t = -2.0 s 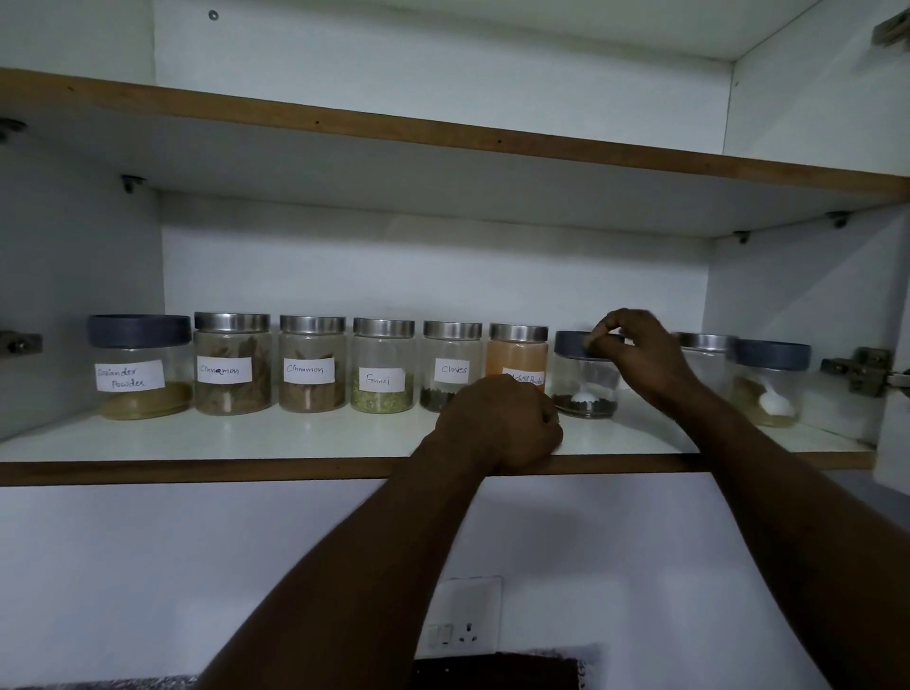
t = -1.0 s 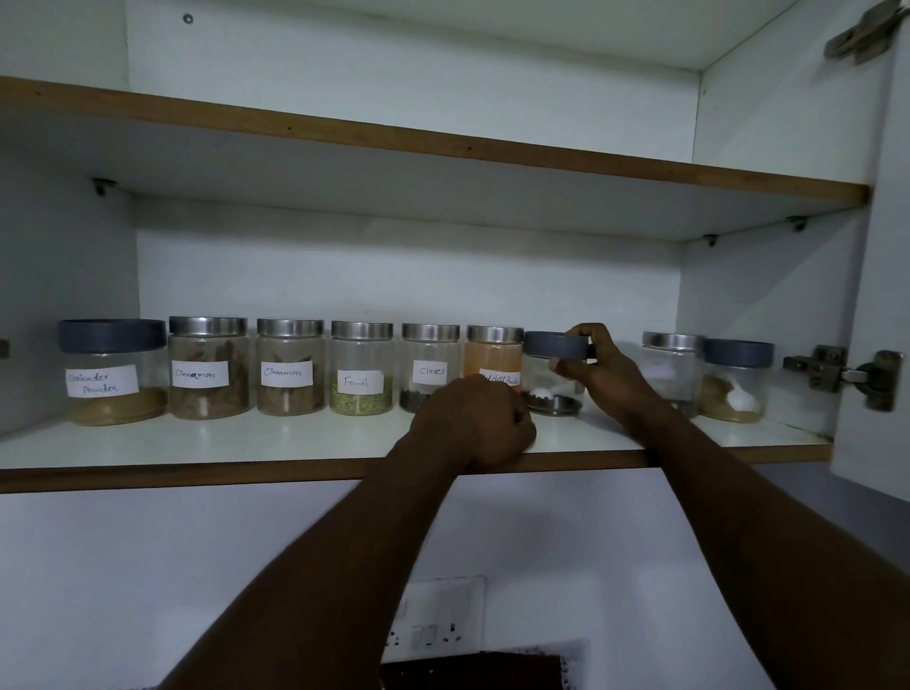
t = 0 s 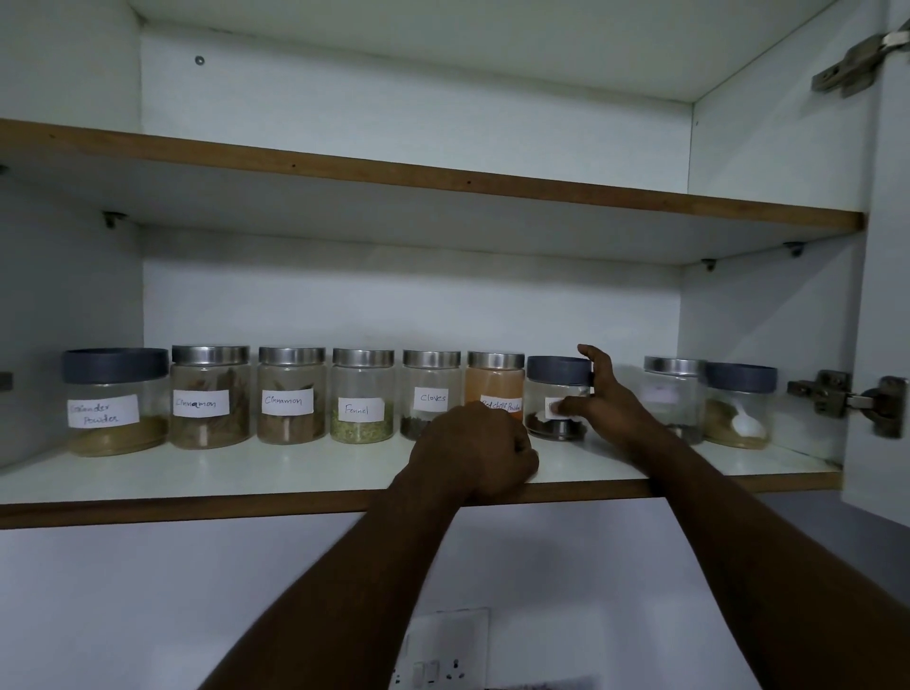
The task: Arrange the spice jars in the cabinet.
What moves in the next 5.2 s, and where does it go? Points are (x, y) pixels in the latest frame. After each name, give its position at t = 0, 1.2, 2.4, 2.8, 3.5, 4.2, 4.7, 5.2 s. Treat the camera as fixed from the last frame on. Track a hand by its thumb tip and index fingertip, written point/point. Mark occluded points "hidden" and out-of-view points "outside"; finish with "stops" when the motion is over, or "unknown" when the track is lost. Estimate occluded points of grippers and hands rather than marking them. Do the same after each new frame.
steel-lidded black pepper jar: (671, 398) (671, 398) (671, 398) (657, 399) (632, 399) (619, 396) stops
left hand: (533, 447)/(527, 452) (529, 446)/(515, 455) (536, 448)/(530, 449) (633, 446)/(639, 447) (654, 443)/(632, 438) stops
right hand: (551, 410)/(577, 349) (545, 409)/(582, 349) (596, 379)/(627, 333) (668, 389)/(672, 364) (632, 385)/(645, 357) (619, 416)/(642, 353) (615, 417)/(639, 362) (616, 427)/(632, 362)

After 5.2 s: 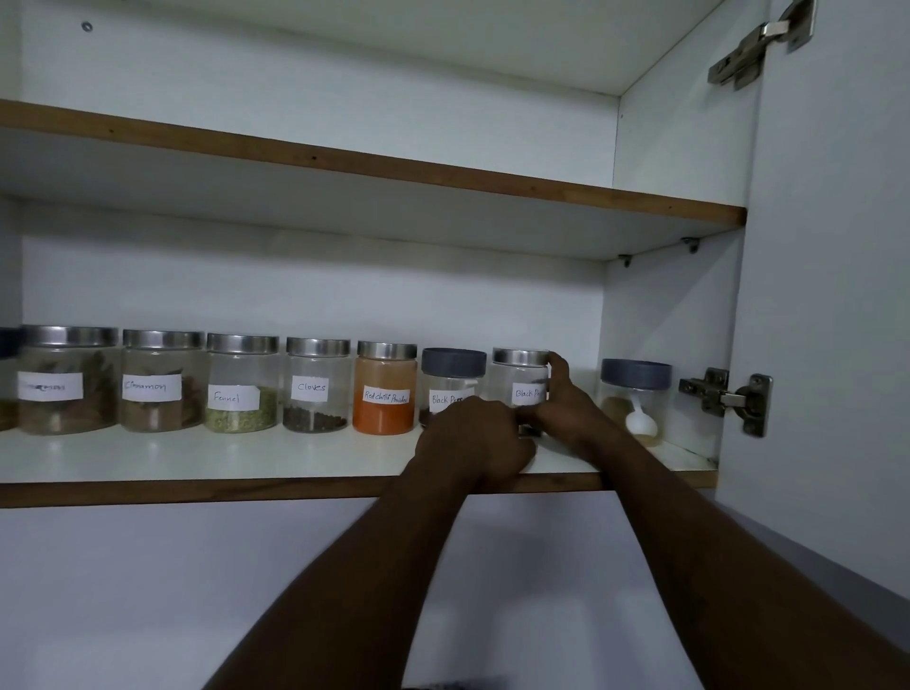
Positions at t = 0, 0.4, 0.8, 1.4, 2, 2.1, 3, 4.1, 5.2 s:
grey-lidded powder jar with white spoon: (634, 401) (634, 401) (634, 401) (626, 400) (596, 402) (593, 401) (586, 402) stops
left hand: (531, 438)/(514, 434) (525, 437)/(508, 436) (530, 437)/(518, 430) (532, 438)/(524, 434) (534, 441)/(516, 441) (533, 440)/(517, 443) (557, 446)/(561, 443) (574, 438)/(579, 432) (572, 440)/(570, 440)
right hand: (510, 422)/(535, 357) (504, 422)/(536, 358) (558, 364)/(585, 338) (613, 390)/(624, 366) (561, 359)/(602, 374) (553, 354)/(599, 372) (581, 389)/(588, 372) (561, 383)/(607, 344) (569, 405)/(587, 360)

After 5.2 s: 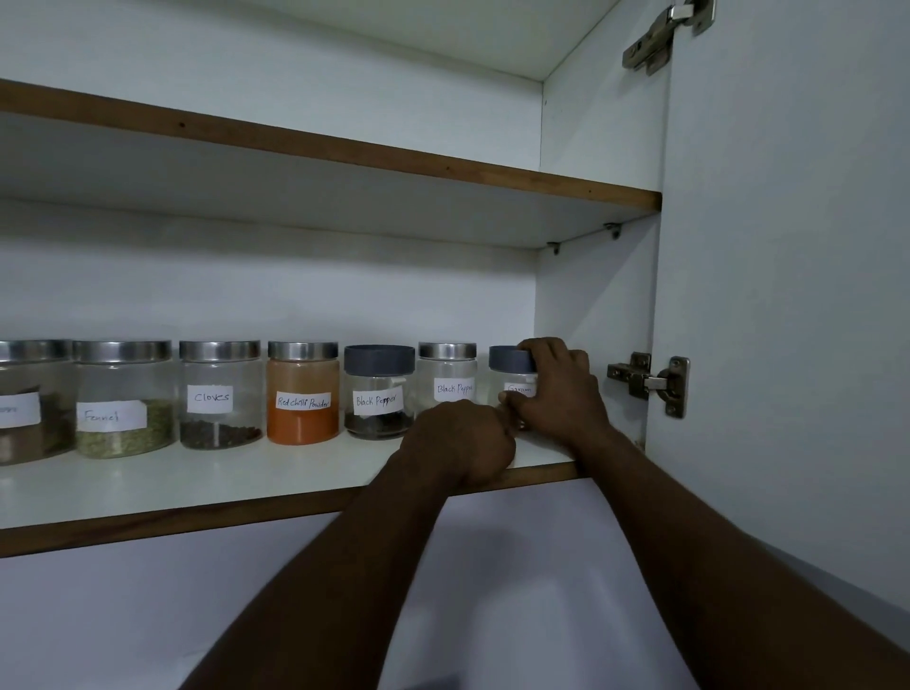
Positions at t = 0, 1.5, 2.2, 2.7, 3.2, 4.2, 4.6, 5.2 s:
left hand: (505, 434)/(505, 434) (498, 434)/(504, 434) (504, 430)/(504, 433) (504, 429)/(506, 433) (499, 420)/(484, 425) (444, 421)/(429, 419) (444, 429)/(432, 424) (451, 429)/(435, 421)
right hand: (503, 397)/(520, 350) (517, 387)/(526, 349) (504, 406)/(526, 351) (503, 403)/(524, 352) (520, 399)/(551, 344) (433, 406)/(466, 327) (440, 407)/(464, 335) (444, 391)/(464, 343)

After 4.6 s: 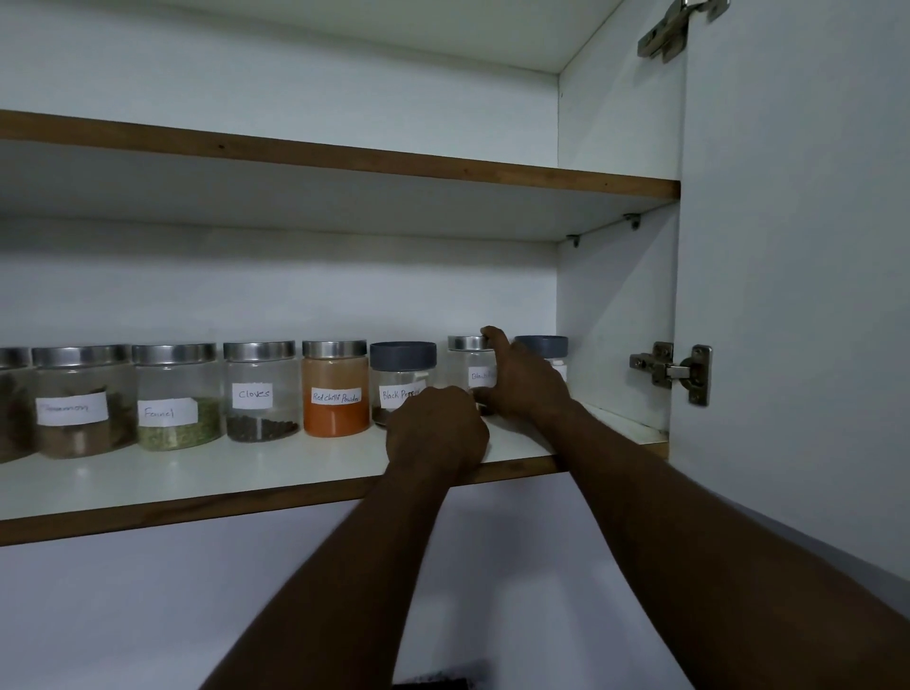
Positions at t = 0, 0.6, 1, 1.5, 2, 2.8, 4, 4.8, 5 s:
grey-lidded black pepper jar: (401, 383) (401, 383) (401, 383) (401, 383) (401, 383) (401, 383) (401, 383) (419, 375) (424, 375)
left hand: (469, 421)/(458, 416) (476, 420)/(460, 413) (479, 420)/(462, 416) (482, 416)/(464, 414) (482, 418)/(466, 419) (480, 416)/(467, 418) (403, 406)/(386, 405) (410, 418)/(395, 418) (408, 418)/(397, 418)
right hand: (465, 400)/(486, 330) (468, 385)/(487, 338) (459, 365)/(491, 320) (463, 379)/(470, 329) (465, 365)/(480, 314) (470, 371)/(485, 327) (407, 351)/(421, 313) (416, 375)/(425, 343) (422, 373)/(431, 344)

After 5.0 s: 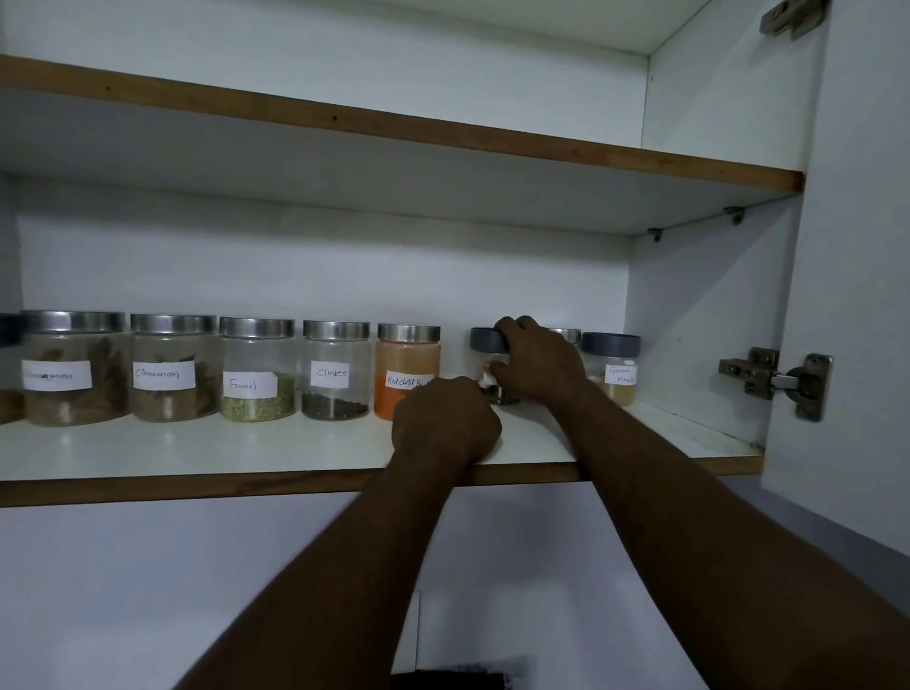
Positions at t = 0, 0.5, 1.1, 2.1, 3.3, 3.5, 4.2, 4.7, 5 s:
red chilli powder jar: (407, 371) (407, 371) (407, 371) (407, 371) (421, 364) (428, 364) stops
left hand: (481, 409)/(468, 408) (484, 409)/(470, 409) (483, 411)/(470, 413) (481, 399)/(464, 414) (399, 410)/(381, 403) (399, 410)/(382, 408) stops
right hand: (490, 364)/(499, 335) (494, 357)/(501, 324) (523, 329)/(530, 312) (553, 321)/(567, 291) (416, 356)/(422, 322) (425, 355)/(432, 317) (433, 332)/(441, 295) (459, 314)/(464, 302) (437, 352)/(447, 312)

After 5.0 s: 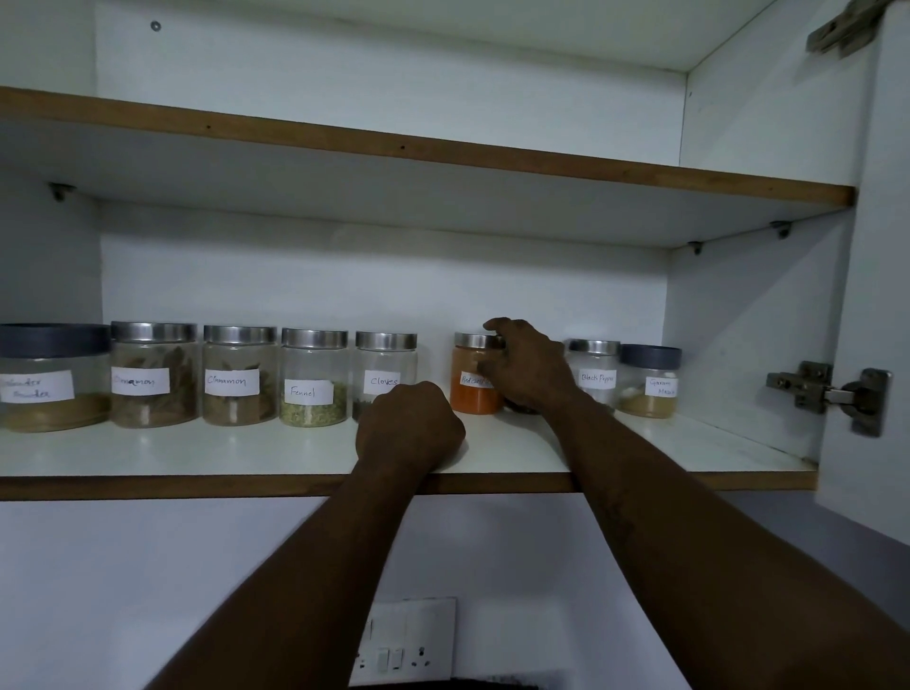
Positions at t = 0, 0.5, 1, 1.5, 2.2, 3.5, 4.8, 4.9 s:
steel-lidded cloves jar: (384, 376) (384, 376) (384, 376) (389, 378) (410, 373) (396, 368) stops
steel-lidded fennel jar: (313, 377) (313, 377) (313, 377) (313, 377) (313, 377) (313, 377) (341, 370) (341, 369)
left hand: (448, 418)/(434, 419) (447, 421)/(432, 421) (366, 409)/(346, 416) (376, 416)/(357, 410) (368, 416)/(361, 416) (285, 420)/(268, 410) (285, 416)/(275, 417) (284, 416)/(274, 417)
right hand: (481, 363)/(489, 324) (478, 367)/(482, 331) (523, 322)/(528, 305) (364, 369)/(381, 326) (406, 365)/(407, 324) (371, 337)/(377, 298) (335, 372)/(341, 319) (337, 372)/(341, 320)

